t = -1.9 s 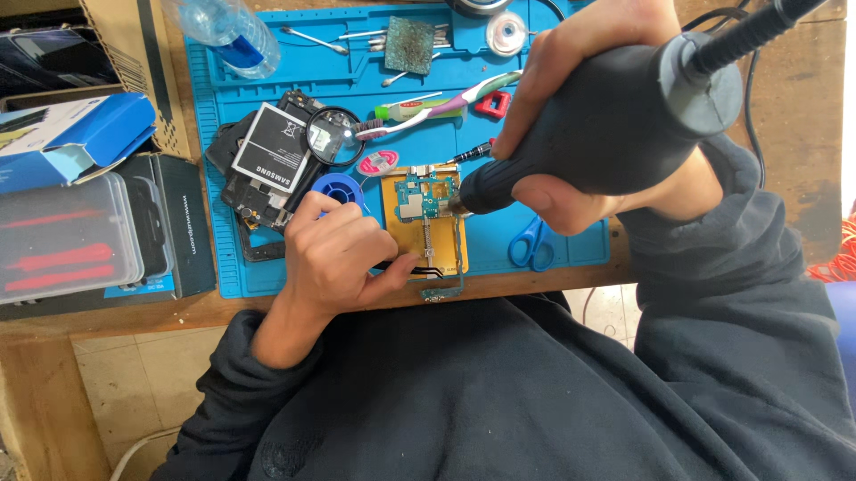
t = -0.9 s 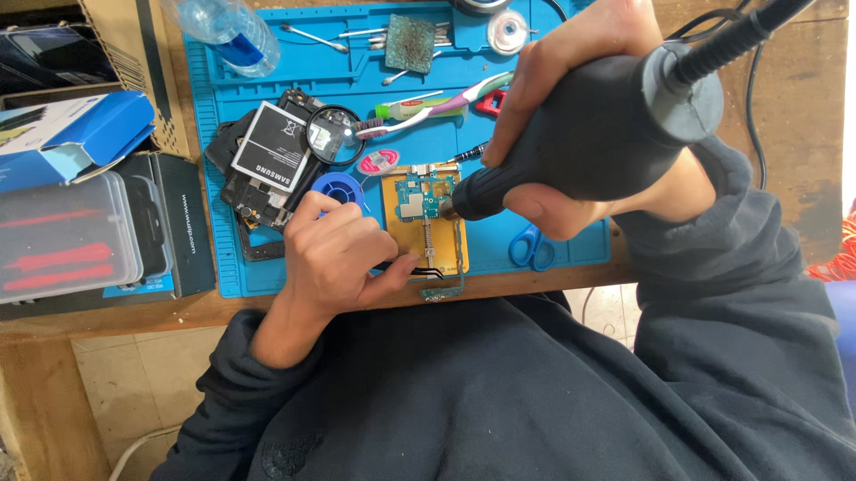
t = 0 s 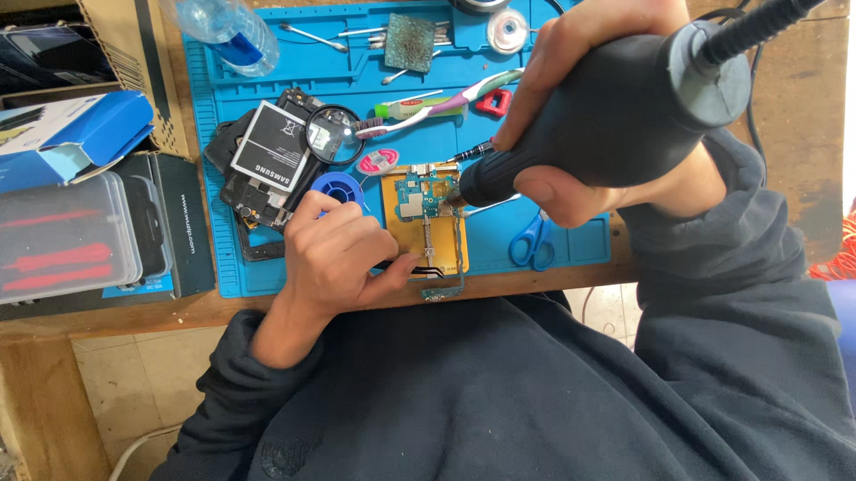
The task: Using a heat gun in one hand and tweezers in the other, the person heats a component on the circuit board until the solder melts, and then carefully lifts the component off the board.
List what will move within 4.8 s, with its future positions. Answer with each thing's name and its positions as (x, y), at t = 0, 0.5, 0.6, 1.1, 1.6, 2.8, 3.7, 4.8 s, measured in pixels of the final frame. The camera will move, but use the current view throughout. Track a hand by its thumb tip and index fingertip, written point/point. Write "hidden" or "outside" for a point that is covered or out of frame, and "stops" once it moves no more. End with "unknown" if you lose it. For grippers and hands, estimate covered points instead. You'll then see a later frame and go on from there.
right hand: (511, 188)/(550, 73) (514, 207)/(536, 94) (511, 208)/(539, 90) (506, 204)/(536, 85) (507, 190)/(559, 71) (514, 198)/(541, 86) (517, 209)/(540, 92) (514, 205)/(546, 84)

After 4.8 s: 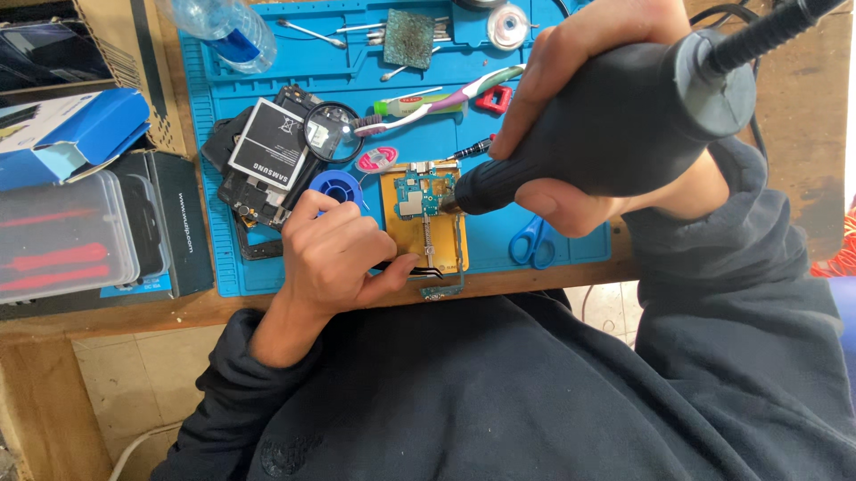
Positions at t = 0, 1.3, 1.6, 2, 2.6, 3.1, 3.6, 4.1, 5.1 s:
right hand: (515, 204)/(547, 81) (515, 206)/(539, 86) (510, 199)/(544, 80) (513, 196)/(542, 78) (513, 191)/(547, 77) (514, 208)/(538, 90) (516, 187)/(555, 75) (519, 212)/(538, 103) (512, 201)/(554, 84)

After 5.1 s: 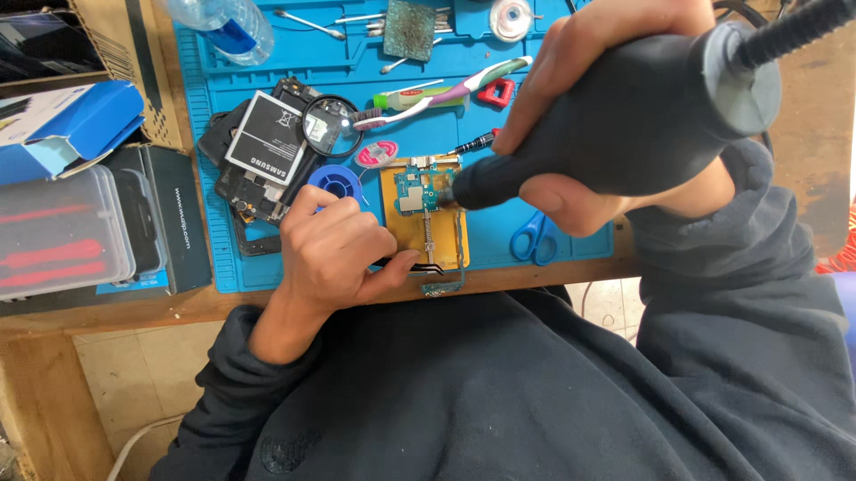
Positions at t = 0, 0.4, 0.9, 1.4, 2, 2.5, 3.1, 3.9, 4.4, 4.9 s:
black heat gun: (588, 136) (585, 137) (692, 32) (569, 148) (548, 141) (514, 181) (508, 153) outside outside outside
black curved tweezers: (385, 262) (385, 263) (369, 273) (436, 340) (436, 292) (453, 280) (477, 285) hidden hidden hidden
left hand: (417, 256)/(377, 262) (415, 255)/(376, 263) (396, 328)/(352, 268) (490, 392)/(436, 309) (480, 292)/(561, 245) (496, 274)/(565, 226) (524, 278)/(582, 205) (497, 240)/(536, 198) (493, 246)/(506, 217) (524, 272)/(548, 260)
right hand: (515, 198)/(560, 78) (520, 201)/(556, 78) (784, 74)/outside (643, 295)/(689, 211) (563, 267)/(627, 223) (546, 282)/(592, 217) (623, 292)/(619, 236) outside/(811, 15) outside outside

